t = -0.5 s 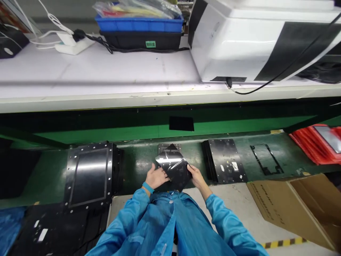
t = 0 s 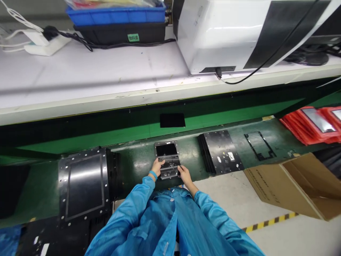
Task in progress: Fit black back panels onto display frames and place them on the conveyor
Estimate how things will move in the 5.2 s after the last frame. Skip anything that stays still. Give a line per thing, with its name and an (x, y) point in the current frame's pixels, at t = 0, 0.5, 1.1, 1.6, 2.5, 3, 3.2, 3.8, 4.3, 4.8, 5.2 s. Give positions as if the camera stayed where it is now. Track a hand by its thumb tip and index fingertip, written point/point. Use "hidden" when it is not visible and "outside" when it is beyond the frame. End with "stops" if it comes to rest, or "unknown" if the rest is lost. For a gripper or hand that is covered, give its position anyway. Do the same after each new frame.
black fixture cover plate with stickers: (84, 186) (84, 186) (84, 186) (84, 186) (84, 186) (84, 186) (84, 186) (84, 186) (85, 180) (153, 167) (161, 169)
left hand: (167, 160)/(163, 158) (164, 171)/(159, 168) (161, 174)/(157, 177) (160, 179)/(157, 180) (154, 161)/(152, 157) unknown
right hand: (177, 166)/(178, 169) (177, 166)/(179, 169) (179, 173)/(183, 173) (180, 178)/(183, 176) (173, 155)/(175, 150) (171, 150)/(172, 147) (171, 150)/(172, 148) (171, 147)/(173, 145) (155, 167)/(155, 169) (168, 160)/(166, 164) (174, 162)/(174, 165)

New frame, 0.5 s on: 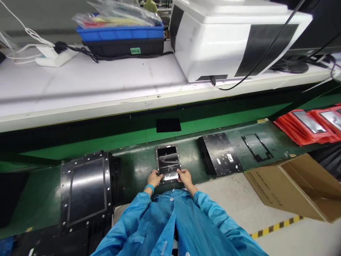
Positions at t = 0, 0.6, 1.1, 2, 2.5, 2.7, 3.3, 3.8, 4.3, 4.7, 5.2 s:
black fixture cover plate with stickers: (86, 190) (86, 190) (86, 190) (86, 190) (86, 190) (86, 190) (86, 190) (88, 184) (154, 169) (162, 171) (166, 171)
left hand: (164, 174)/(160, 172) (162, 178)/(157, 181) (161, 183)/(158, 184) (154, 165)/(153, 160) unknown
right hand: (177, 169)/(179, 172) (180, 177)/(183, 176) (180, 181)/(183, 179) (173, 158)/(174, 153) (171, 154)/(172, 151) (171, 154)/(172, 151) (171, 151)/(173, 148) (156, 171)/(156, 172) (168, 163)/(167, 167) (174, 166)/(175, 168) (176, 165)/(178, 168)

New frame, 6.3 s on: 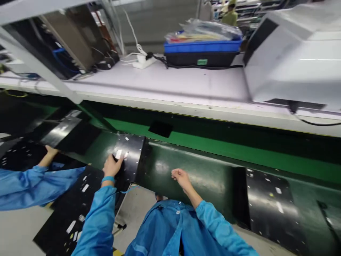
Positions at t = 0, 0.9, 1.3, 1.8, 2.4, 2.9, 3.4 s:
black fixture base plate with recess: hidden (182, 178) (174, 168) (180, 177) (190, 180) (187, 177) (187, 177)
black fixture cover plate with stickers: (126, 158) (179, 178) (171, 168) (165, 174) (129, 163) (124, 159) (124, 159)
thin glossy black panel: (160, 129) (160, 129) (160, 129) (160, 129) (160, 129) (133, 119) (135, 119)
left hand: (121, 157)/(112, 157) (176, 174)/(180, 173) (171, 171)/(172, 165) (156, 166)/(158, 167) (117, 151)/(119, 154) (97, 160)/(98, 161) unknown
right hand: (172, 173)/(172, 174) (176, 174)/(179, 179) (172, 164)/(175, 162) (179, 164)/(180, 164) (201, 162)/(203, 164) (148, 129)/(153, 119) (149, 121)/(154, 125)

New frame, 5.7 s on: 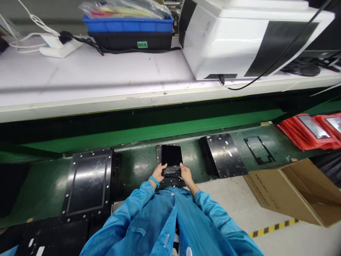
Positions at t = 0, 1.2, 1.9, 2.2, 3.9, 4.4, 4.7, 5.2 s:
left hand: (168, 162)/(169, 162) (164, 172)/(160, 179) (164, 180)/(158, 178) (160, 182)/(155, 181) unknown
right hand: (181, 163)/(180, 172) (179, 167)/(181, 173) (180, 177)/(184, 176) (178, 180)/(182, 177) (172, 159)/(173, 156) unknown

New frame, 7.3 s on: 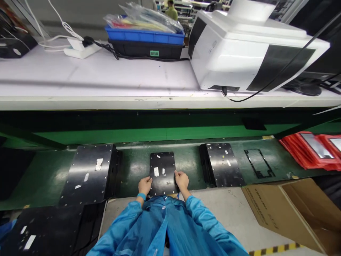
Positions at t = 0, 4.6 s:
black fixture cover plate with stickers: (163, 174) (237, 162)
left hand: (153, 180)/(152, 179) (221, 168)/(212, 160)
right hand: (176, 172)/(176, 178) (258, 179)/(252, 179)

